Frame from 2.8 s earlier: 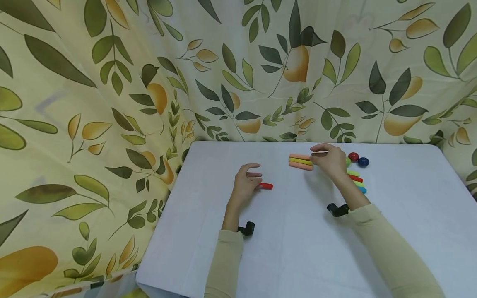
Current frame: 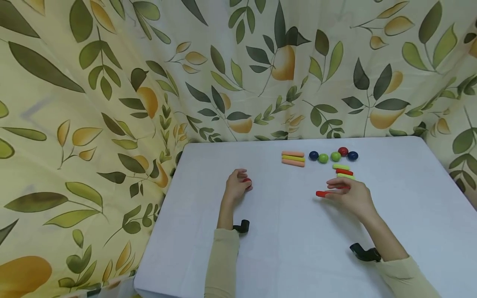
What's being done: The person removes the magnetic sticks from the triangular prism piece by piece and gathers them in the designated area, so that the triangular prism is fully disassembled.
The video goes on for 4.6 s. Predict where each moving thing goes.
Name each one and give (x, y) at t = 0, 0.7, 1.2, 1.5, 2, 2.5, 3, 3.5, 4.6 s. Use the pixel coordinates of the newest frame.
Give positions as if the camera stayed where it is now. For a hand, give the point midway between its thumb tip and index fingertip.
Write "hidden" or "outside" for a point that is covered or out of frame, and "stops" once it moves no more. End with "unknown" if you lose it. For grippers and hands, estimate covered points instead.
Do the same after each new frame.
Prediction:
red magnetic stick: (324, 194) (350, 207) (351, 210) stops
red magnetic ball: (248, 183) (248, 182) (249, 180) (254, 174) (271, 158) (291, 148) (301, 145) (305, 146) hidden
left hand: (257, 177) (257, 177) (257, 172) (263, 166) (282, 152) (304, 142) (314, 141) (318, 142) (320, 142)
right hand: (333, 188) (359, 201) (361, 203) (362, 204) (364, 202) (368, 200) (369, 203) stops

